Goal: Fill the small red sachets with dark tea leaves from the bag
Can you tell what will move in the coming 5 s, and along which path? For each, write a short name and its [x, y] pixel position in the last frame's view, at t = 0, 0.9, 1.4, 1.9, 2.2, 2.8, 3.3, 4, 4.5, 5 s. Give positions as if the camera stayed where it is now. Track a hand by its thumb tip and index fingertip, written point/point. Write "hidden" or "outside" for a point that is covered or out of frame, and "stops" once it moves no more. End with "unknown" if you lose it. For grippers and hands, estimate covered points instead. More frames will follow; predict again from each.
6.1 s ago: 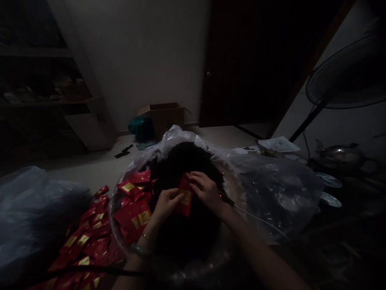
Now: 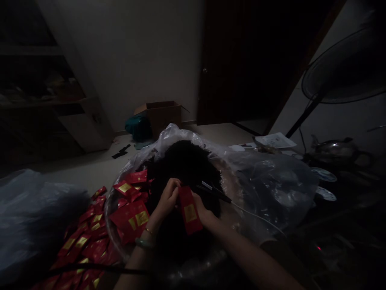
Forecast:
red sachet with gold label: [190, 210] [189, 215] [166, 196] [165, 199] [161, 205] [170, 201] [174, 200] [163, 202] [167, 208] [170, 199]
handful of dark tea leaves: hidden hidden hidden hidden hidden hidden hidden hidden [186, 177] [180, 171]
left hand: [180, 187]/[180, 189] [185, 199]/[187, 200] [163, 184]/[166, 184] [158, 191]/[165, 191] [158, 193]/[162, 197] [159, 192]/[166, 190] [158, 193]/[167, 186] [145, 193]/[157, 191] [158, 197]/[166, 199] [167, 187]/[172, 190]
right hand: [178, 204]/[175, 197] [195, 179]/[190, 179] [193, 175]/[188, 175] [167, 189]/[174, 173] [164, 186]/[166, 175] [165, 183]/[165, 178] [172, 190]/[170, 184] [168, 195]/[167, 192] [188, 168]/[182, 171] [186, 158]/[177, 161]

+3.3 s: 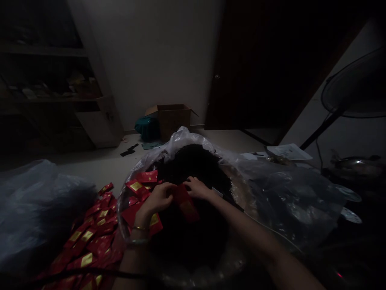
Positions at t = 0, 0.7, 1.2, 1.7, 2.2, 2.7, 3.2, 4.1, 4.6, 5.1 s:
red sachet with gold label: [186, 203] [174, 204] [178, 211] [182, 202] [185, 200] [188, 199] [187, 194] [191, 188] [191, 191] [189, 186]
handful of dark tea leaves: hidden hidden [197, 181] [195, 174] [191, 175] [191, 179] hidden hidden hidden hidden
left hand: [171, 194]/[179, 188] [158, 194]/[169, 192] [170, 198]/[178, 201] [180, 189]/[185, 192] [181, 187]/[186, 190] [184, 188]/[189, 190] [180, 187]/[185, 187] [194, 201]/[193, 192] [185, 179]/[199, 190] [180, 176]/[196, 183]
right hand: [182, 192]/[180, 186] [178, 198]/[177, 194] [200, 172]/[194, 174] [201, 161]/[192, 164] [191, 164]/[187, 163] [190, 184]/[184, 184] [191, 173]/[184, 170] [192, 188]/[191, 188] [188, 178]/[194, 189] [194, 182]/[195, 185]

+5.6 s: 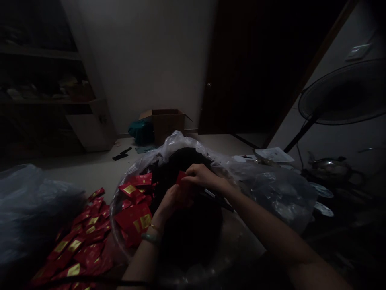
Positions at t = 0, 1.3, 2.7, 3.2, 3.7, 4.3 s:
red sachet with gold label: [183, 188] [187, 202] [185, 202] [188, 204] stops
black corded handheld heat sealer: [217, 199] hidden [200, 188] stops
left hand: [181, 184]/[190, 186] [184, 185]/[183, 187] [195, 198]/[193, 197] [198, 201]/[196, 200] stops
right hand: [182, 180]/[184, 181] [184, 185]/[186, 187] [196, 194]/[192, 183] [196, 193]/[190, 188] [196, 189]/[191, 185] [195, 191]/[190, 188]

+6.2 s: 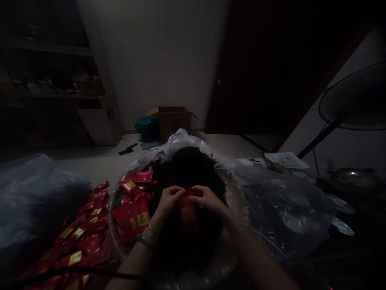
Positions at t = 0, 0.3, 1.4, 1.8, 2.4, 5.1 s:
red sachet with gold label: [189, 210] [184, 200] hidden hidden hidden hidden
red sachet with gold label: [140, 216] [140, 216] [145, 208] [147, 205] [185, 204] [189, 216]
left hand: [186, 190]/[185, 192] [179, 184]/[178, 187] unknown
right hand: [188, 201]/[187, 196] [189, 211]/[188, 209] [191, 204]/[186, 194] [189, 200]/[185, 191] [187, 195]/[183, 187] [187, 200]/[193, 213]

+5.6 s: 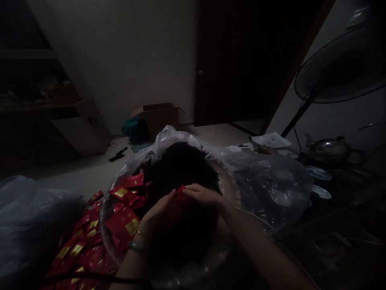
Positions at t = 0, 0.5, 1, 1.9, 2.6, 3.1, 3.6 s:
red sachet with gold label: [175, 207] [176, 212] [170, 206] [163, 197] [156, 194] stops
right hand: [181, 191]/[180, 198] [178, 194]/[174, 198] [189, 166]/[186, 162] [178, 180]/[174, 170] [165, 207]/[163, 195] [190, 215]/[191, 192] [182, 195]/[185, 183]

